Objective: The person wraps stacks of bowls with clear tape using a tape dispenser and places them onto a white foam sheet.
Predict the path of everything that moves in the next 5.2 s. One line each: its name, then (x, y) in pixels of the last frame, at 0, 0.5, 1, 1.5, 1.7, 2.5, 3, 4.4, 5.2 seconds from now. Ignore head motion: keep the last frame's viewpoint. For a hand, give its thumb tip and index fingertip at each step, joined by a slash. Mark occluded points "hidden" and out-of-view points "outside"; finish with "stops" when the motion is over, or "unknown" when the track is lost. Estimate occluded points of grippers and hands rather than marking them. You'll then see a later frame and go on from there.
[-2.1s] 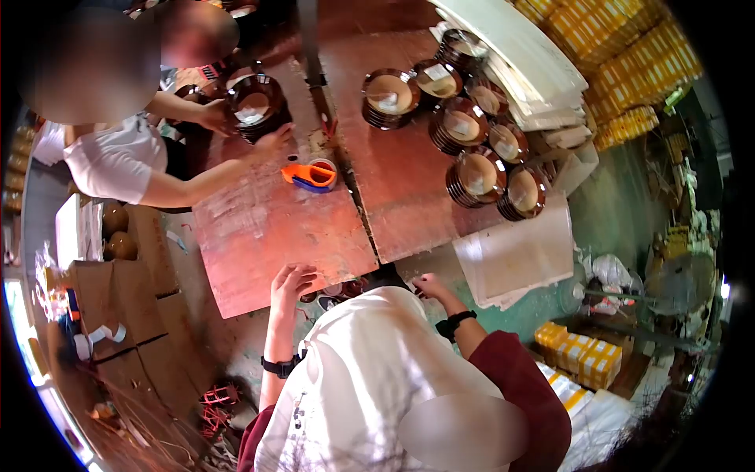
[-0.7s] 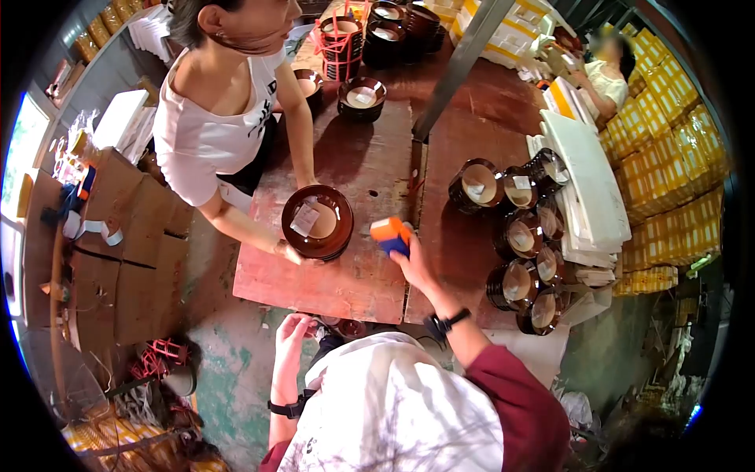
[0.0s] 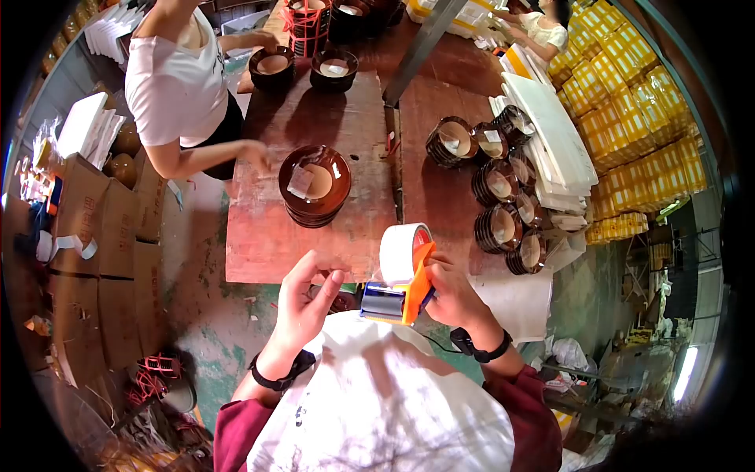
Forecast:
orange and blue tape dispenser: (400, 278) (387, 296) (401, 264) (421, 218) (411, 194) (255, 132) (269, 133) (334, 130) (378, 160)
left hand: (343, 275)/(344, 271) (354, 299)/(360, 286) (366, 257)/(373, 256) (375, 216)/(374, 218) (326, 188)/(327, 193) (247, 199)/(249, 202) (282, 202)/(281, 209) (301, 183)/(262, 154) (331, 212)/(330, 146)
right hand: (416, 288)/(419, 277) (415, 304)/(409, 293) (419, 288)/(409, 255) (442, 223)/(426, 216) (431, 197)/(420, 191) (234, 127)/(263, 131) (247, 128)/(275, 132) (326, 120)/(343, 135) (386, 157)/(388, 169)

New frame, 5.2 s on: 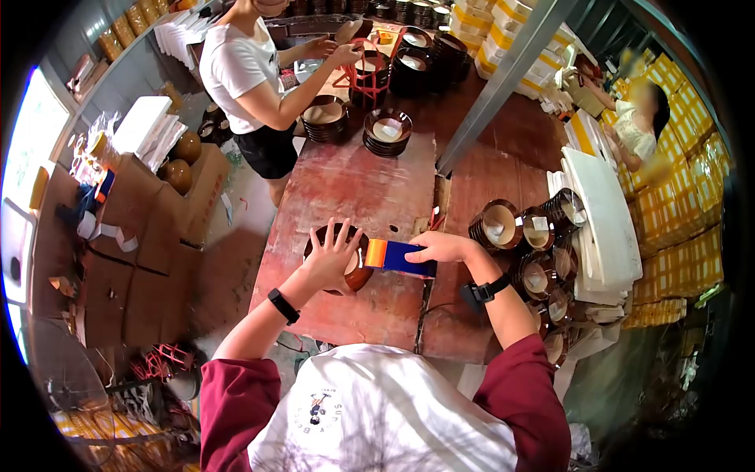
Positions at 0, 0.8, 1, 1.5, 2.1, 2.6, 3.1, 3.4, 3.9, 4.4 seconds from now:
orange and blue tape dispenser: (401, 257) (436, 265) (471, 278) (442, 286) (489, 296) (464, 281) (414, 279) (392, 275) (383, 274) (374, 269)
right hand: (407, 259)/(410, 267) (443, 268)/(445, 272) (476, 281)/(478, 290) (446, 288)/(453, 293) (499, 301)/(497, 299) (469, 286)/(474, 283) (416, 277)/(420, 273) (397, 273)/(398, 270) (386, 271)/(389, 273) (377, 266)/(381, 264)

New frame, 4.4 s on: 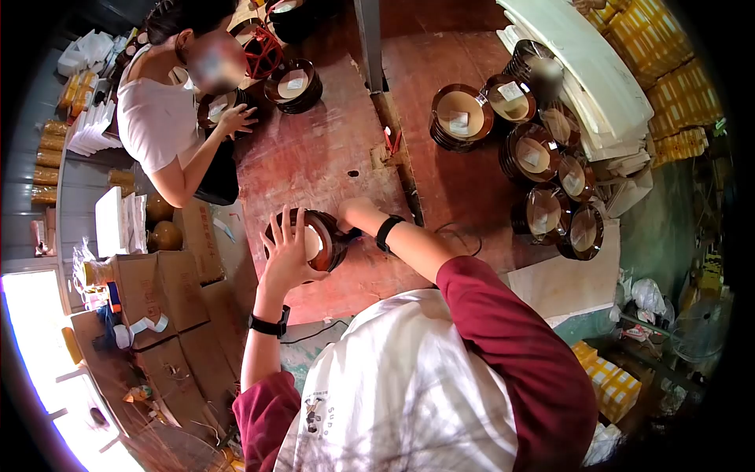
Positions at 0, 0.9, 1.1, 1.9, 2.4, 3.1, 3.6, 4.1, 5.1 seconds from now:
orange and blue tape dispenser: (347, 230) (425, 239) (428, 217) (400, 211) stops
right hand: (347, 227)/(352, 221) (425, 244)/(436, 238) (429, 227)/(439, 219) (370, 241)/(368, 234) (323, 269)/(342, 225) (339, 249)/(333, 234) (350, 221)/(341, 233) (346, 216)/(338, 229) (363, 250)/(374, 252)

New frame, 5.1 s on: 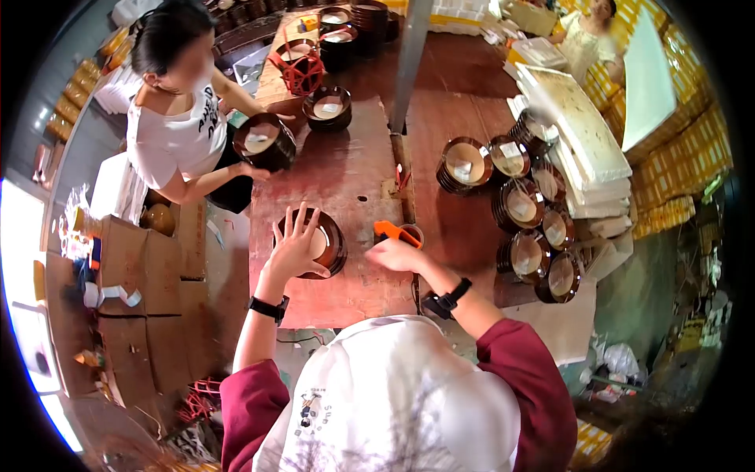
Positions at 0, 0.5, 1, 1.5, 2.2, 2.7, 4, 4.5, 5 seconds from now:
orange and blue tape dispenser: (399, 236) (395, 237) (395, 236) (397, 235) (327, 277) (288, 269) (281, 210) (298, 211) (297, 214)
stack of brown glazed bowls: (310, 243) (311, 243) (316, 253) (316, 257) (322, 255) stops
left hand: (328, 272)/(315, 210) (294, 217)/(296, 216) (281, 258)/(287, 252) (281, 273)/(287, 275) (239, 286)/(265, 278) (227, 287)/(235, 293) (269, 252)/(272, 256) (300, 257)/(300, 259) (300, 258)/(293, 263)
right hand: (367, 256)/(375, 262) (399, 246)/(401, 240) (394, 253)/(400, 243) (396, 248)/(399, 236) (328, 307)/(317, 277) (274, 303)/(271, 285) (239, 220)/(266, 225) (257, 215)/(286, 224) (254, 217)/(285, 226)

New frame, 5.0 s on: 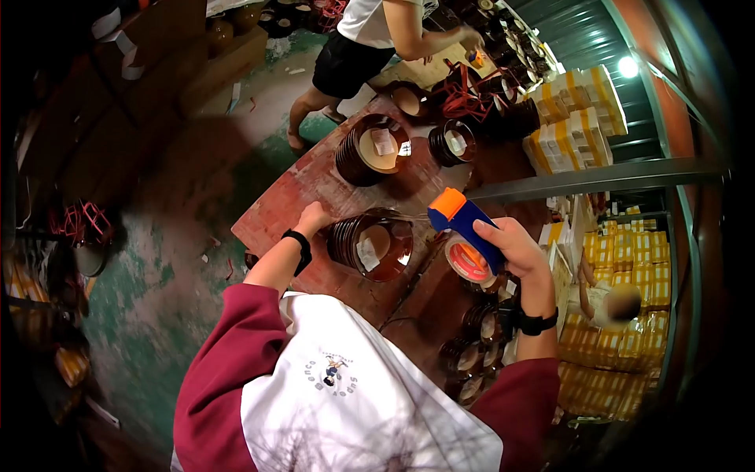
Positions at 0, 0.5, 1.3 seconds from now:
orange and blue tape dispenser: (466, 235) (471, 254) (459, 273)
left hand: (339, 221)/(323, 216) (338, 211)/(351, 221) (352, 273)/(346, 219)
right hand: (477, 221)/(472, 244) (479, 242)/(474, 263) (470, 264)/(460, 281)

